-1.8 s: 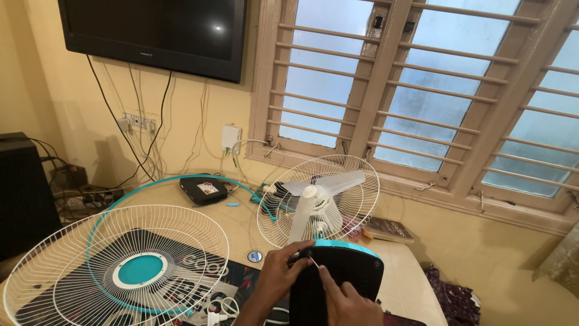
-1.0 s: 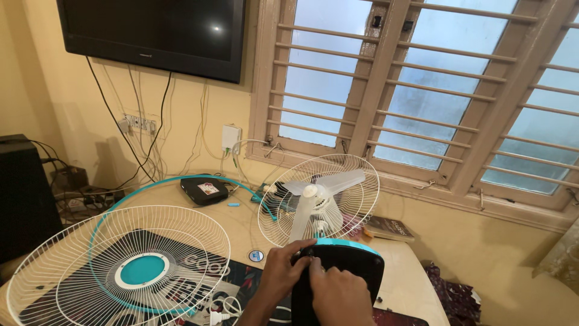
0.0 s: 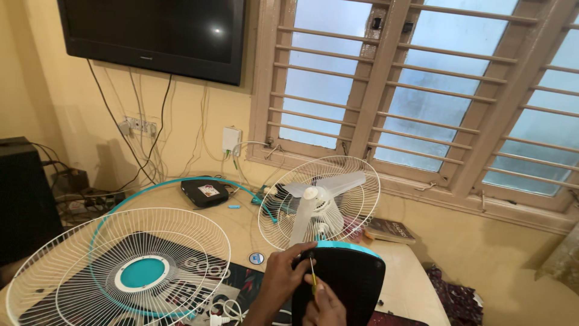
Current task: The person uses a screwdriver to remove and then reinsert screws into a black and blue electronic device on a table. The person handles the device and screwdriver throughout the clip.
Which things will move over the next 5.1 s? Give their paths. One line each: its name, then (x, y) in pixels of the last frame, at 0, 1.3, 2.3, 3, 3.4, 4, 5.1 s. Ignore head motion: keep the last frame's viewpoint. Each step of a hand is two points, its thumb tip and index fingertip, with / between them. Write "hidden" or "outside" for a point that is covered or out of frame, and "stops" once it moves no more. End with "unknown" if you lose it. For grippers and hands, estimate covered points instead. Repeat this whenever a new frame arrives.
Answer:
right hand: (320, 287)/(307, 280) (329, 292)/(324, 266) (325, 292)/(317, 262) (315, 287)/(317, 270) (319, 289)/(306, 284) (328, 292)/(311, 282) (326, 290)/(325, 265)

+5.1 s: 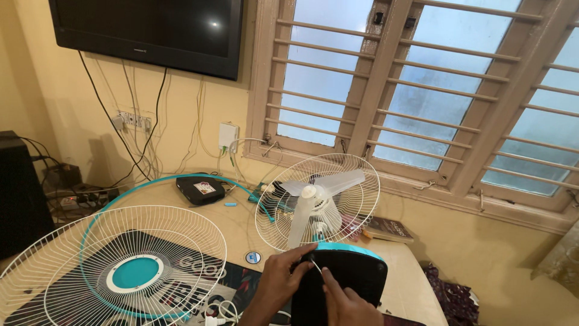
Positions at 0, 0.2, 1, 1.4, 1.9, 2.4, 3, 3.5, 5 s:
right hand: (327, 291)/(326, 266) (321, 290)/(322, 265) (320, 280)/(319, 266) (323, 285)/(307, 278) (323, 290)/(321, 282) (323, 290)/(324, 270) (320, 284)/(323, 269) (328, 278)/(324, 271) (326, 286)/(322, 271)

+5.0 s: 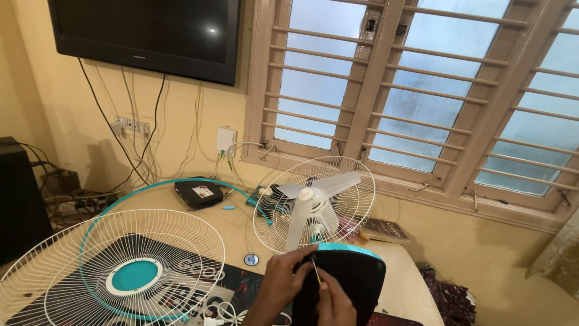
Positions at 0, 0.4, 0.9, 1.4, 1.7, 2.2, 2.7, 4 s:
yellow-handled screwdriver: (319, 281) (317, 283) (320, 277) (324, 279) (323, 279) (317, 270) (317, 275) (314, 270)
right hand: (324, 287)/(320, 272) (325, 283)/(315, 287) (322, 294)/(318, 270) (334, 300)/(318, 269) (326, 299)/(316, 267) (319, 276)/(316, 264) (320, 281)/(317, 269) (316, 283)/(315, 268)

